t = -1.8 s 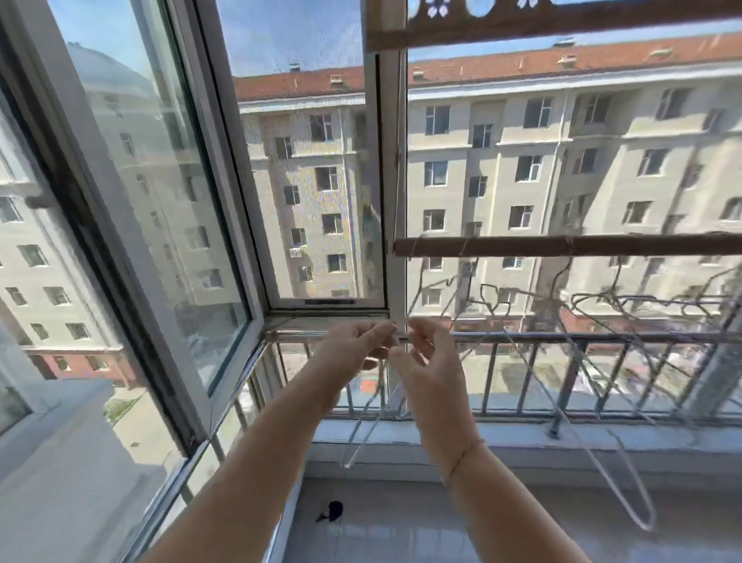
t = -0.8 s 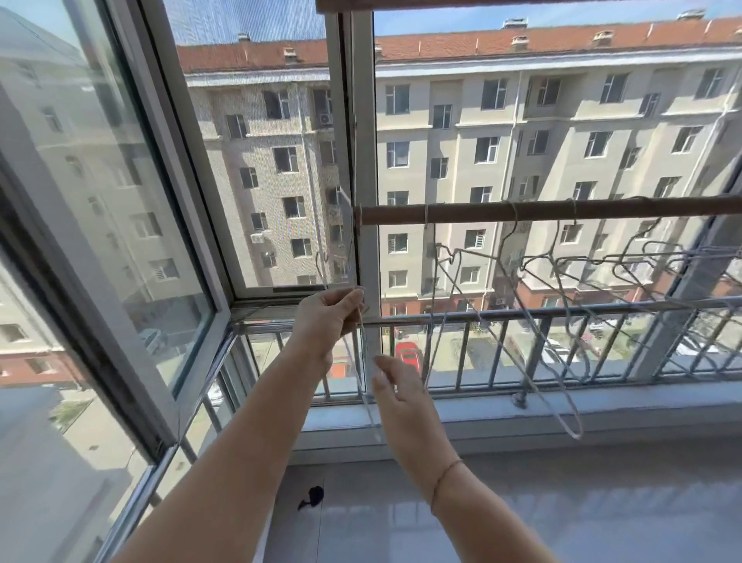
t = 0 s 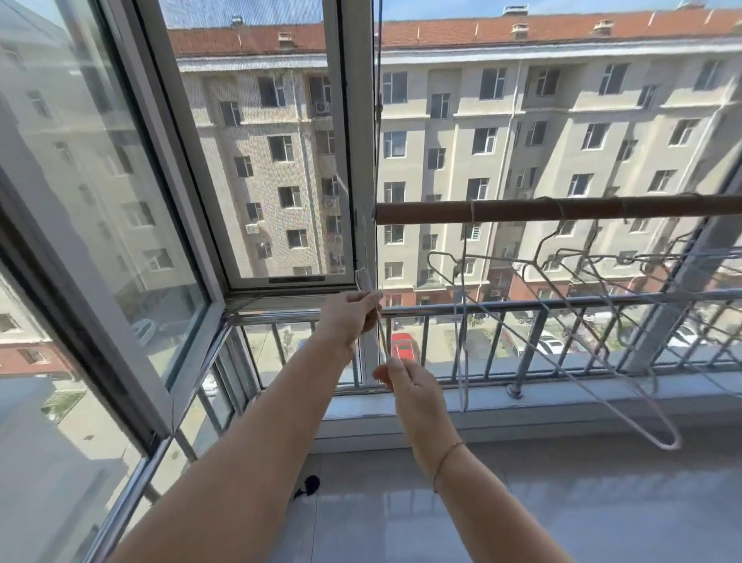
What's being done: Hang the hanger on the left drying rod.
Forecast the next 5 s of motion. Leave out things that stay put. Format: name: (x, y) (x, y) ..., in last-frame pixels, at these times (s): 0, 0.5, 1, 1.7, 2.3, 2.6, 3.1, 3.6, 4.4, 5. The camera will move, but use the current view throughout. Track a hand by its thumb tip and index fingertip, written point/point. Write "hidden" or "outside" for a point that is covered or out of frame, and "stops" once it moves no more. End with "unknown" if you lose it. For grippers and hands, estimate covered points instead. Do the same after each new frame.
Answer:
white wire hanger: (381, 348) (327, 436) (343, 464) (313, 430) (381, 356) (403, 330) stops
white wire hanger: (463, 319) (463, 319) (463, 319) (463, 319) (463, 319) (463, 319) (427, 305) (434, 306) (443, 419) (484, 422)
left hand: (380, 295)/(384, 299) (291, 410)/(302, 411) (314, 405)/(316, 393) (320, 408)/(325, 400) (387, 345)/(393, 342) (366, 333)/(358, 321) (418, 320)/(418, 301) (443, 312)/(449, 306) (394, 436)/(403, 434) (502, 438)/(503, 436)
right hand: (391, 355)/(371, 372) (349, 408)/(355, 377) (349, 425)/(335, 430) (324, 327)/(321, 321) (389, 299)/(384, 288) (420, 299)/(412, 284) (428, 290)/(419, 295) (432, 280)/(429, 286) (472, 418)/(473, 418) (469, 377)/(470, 387)

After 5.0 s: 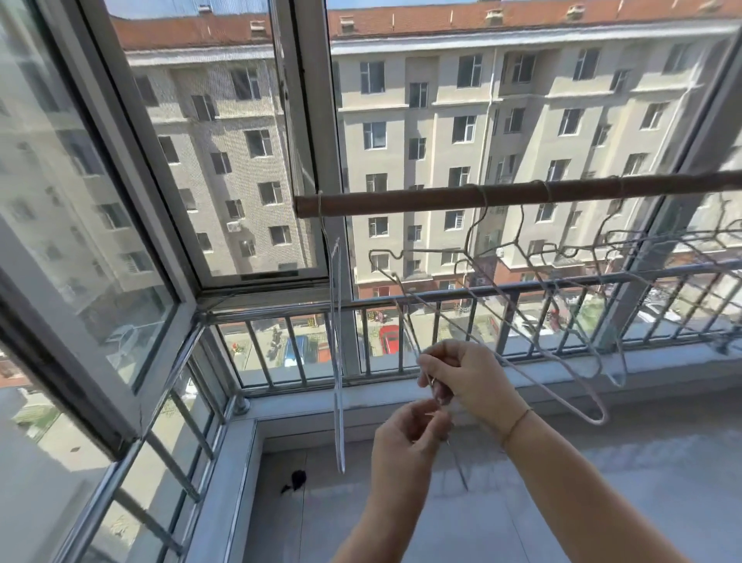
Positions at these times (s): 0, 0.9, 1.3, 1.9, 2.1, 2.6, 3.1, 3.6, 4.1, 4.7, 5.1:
white wire hanger: (438, 400) (401, 289) (405, 289) (388, 303) stops
white wire hanger: (533, 290) (533, 290) (533, 290) (547, 288) (546, 288) (540, 266) (565, 344) (549, 447) (610, 467) (623, 314) (577, 285)
left hand: (448, 414)/(450, 412) (416, 321)/(413, 311) (425, 310)/(397, 294) (566, 286)/(548, 272) (559, 294)/(554, 292) (546, 259)/(558, 267) (559, 342)/(576, 339) (508, 461)/(528, 463) (593, 448)/(573, 442) (600, 323)/(619, 318) (559, 282)/(575, 278)
right hand: (419, 358)/(420, 367) (395, 265)/(394, 275) (431, 275)/(430, 272) (538, 256)/(533, 265) (528, 259)/(527, 265) (517, 244)/(523, 233) (529, 301)/(526, 291) (550, 419)/(539, 414) (578, 424)/(576, 437) (574, 264)/(567, 276) (539, 240)/(532, 251)

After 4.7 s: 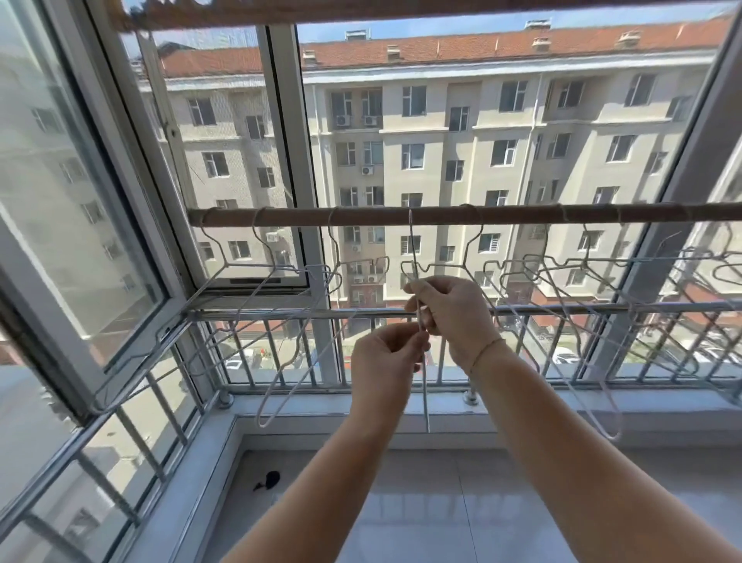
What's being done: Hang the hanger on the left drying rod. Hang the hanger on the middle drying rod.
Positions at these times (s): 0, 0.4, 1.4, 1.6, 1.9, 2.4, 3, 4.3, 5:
white wire hanger: (420, 325) (407, 304) (366, 311) stops
pale pink wire hanger: (556, 313) (556, 313) (573, 318) (580, 324) (562, 312) (546, 304) (506, 390) (567, 356) (563, 315)
left hand: (426, 334)/(433, 330) (414, 297)/(420, 294) (577, 313)/(575, 321) (592, 305)/(591, 315) (570, 284)/(566, 282) (548, 287)/(558, 301) (503, 398)/(502, 391) (572, 326)/(578, 328) (585, 274)/(558, 259)
right hand: (414, 281)/(404, 291) (407, 259)/(397, 268) (558, 269)/(553, 277) (549, 270)/(543, 281) (531, 249)/(527, 255) (528, 253)/(526, 265) (532, 348)/(533, 348) (551, 283)/(540, 294) (595, 266)/(586, 263)

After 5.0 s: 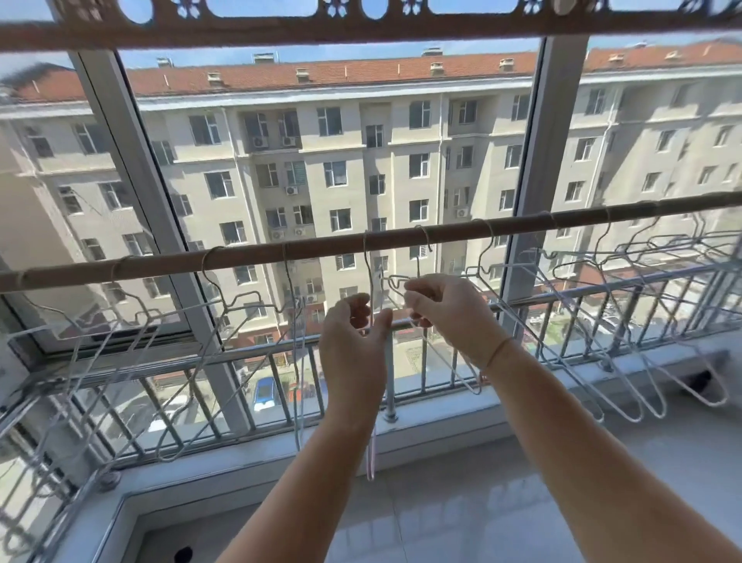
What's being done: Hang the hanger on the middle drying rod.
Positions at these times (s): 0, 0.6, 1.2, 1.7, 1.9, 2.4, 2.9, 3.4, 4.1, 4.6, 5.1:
white wire hanger: (435, 325) (435, 325) (370, 329) (385, 321) (395, 357) (418, 423) (438, 446) (441, 367) (434, 330) (463, 315) (463, 315)
pale blue wire hanger: hidden hidden (538, 308) (538, 308) (538, 308) (538, 308) (538, 308) (538, 308) (538, 308) (538, 308) (490, 317)
left hand: (390, 304)/(369, 290) (544, 308)/(523, 305) (437, 334)/(427, 339) (425, 307)/(418, 308) (436, 363)/(434, 365) (387, 449)/(398, 446) (415, 442)/(383, 427) (477, 372)/(471, 354) (454, 328)/(433, 319) (605, 296)/(563, 276) (574, 315)/(580, 317)
right hand: (406, 292)/(403, 288) (527, 285)/(520, 280) (423, 308)/(423, 315) (411, 299)/(407, 303) (415, 348)/(416, 348) (446, 395)/(443, 375) (452, 424)/(458, 437) (444, 325)/(445, 347) (449, 301)/(444, 295) (601, 270)/(592, 267) (548, 285)/(551, 286)

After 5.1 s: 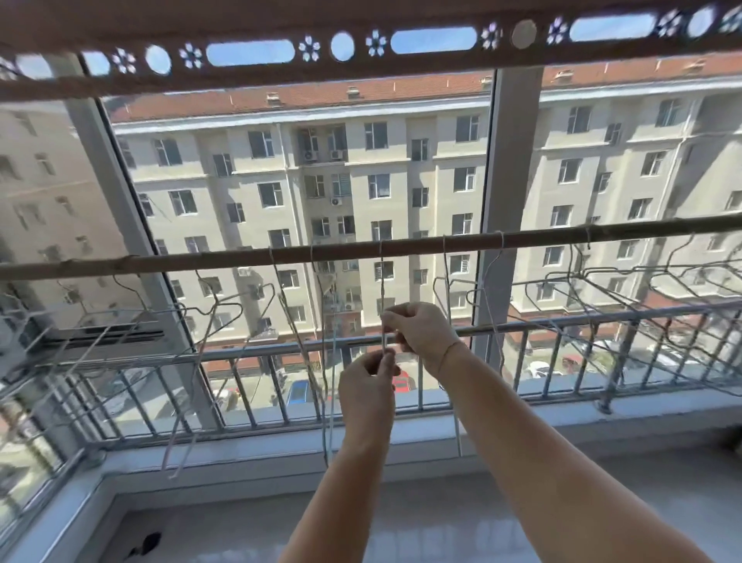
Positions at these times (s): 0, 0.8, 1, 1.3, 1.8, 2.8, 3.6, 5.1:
pale blue wire hanger: (384, 342) (388, 389) (388, 442) (385, 451) (411, 487) (389, 353) (405, 342) (405, 342)
left hand: (390, 349)/(399, 351) (383, 413)/(391, 418) (365, 458)/(374, 459) (340, 471)/(349, 473) (336, 455)/(330, 446) (386, 338)/(393, 344) (471, 309)/(464, 299) (562, 317)/(569, 309)
right hand: (382, 316)/(381, 317) (386, 374)/(388, 370) (412, 396)/(413, 379) (406, 427)/(403, 406) (410, 456)/(413, 471) (382, 300)/(372, 305) (475, 289)/(476, 281) (560, 302)/(552, 307)

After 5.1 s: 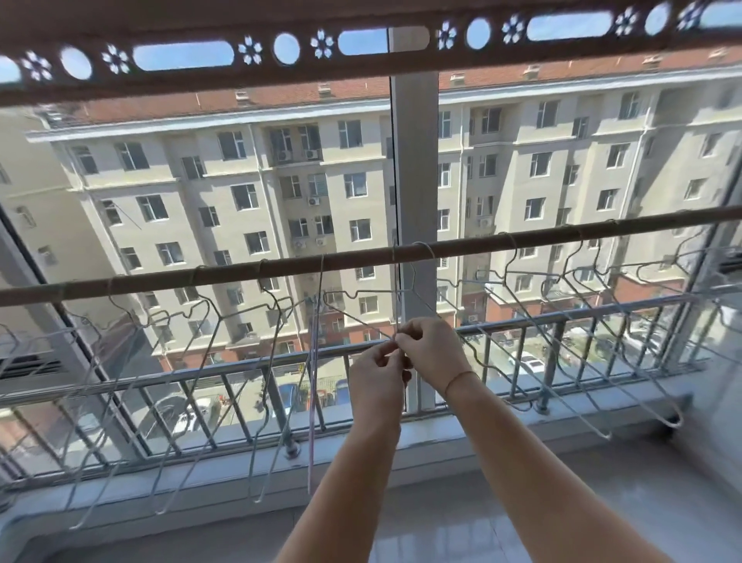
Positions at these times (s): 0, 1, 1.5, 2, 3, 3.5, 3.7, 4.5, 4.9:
white wire hanger: (400, 342) (382, 344) (392, 393) (395, 448) (404, 480) (392, 528) (382, 516) (375, 376) (371, 370)
left hand: (399, 351)/(409, 341) (377, 333)/(389, 324) (390, 405)/(409, 394) (403, 463)/(408, 442) (350, 516)/(372, 496) (339, 502)/(327, 484) (371, 503)/(388, 497) (386, 384)/(390, 380) (385, 396)/(382, 389)
right hand: (400, 334)/(394, 339) (384, 320)/(380, 325) (391, 383)/(387, 385) (397, 436)/(391, 431) (409, 458)/(408, 452) (409, 526)/(409, 542) (381, 523)/(372, 530) (381, 333)/(372, 329) (376, 354)/(365, 355)

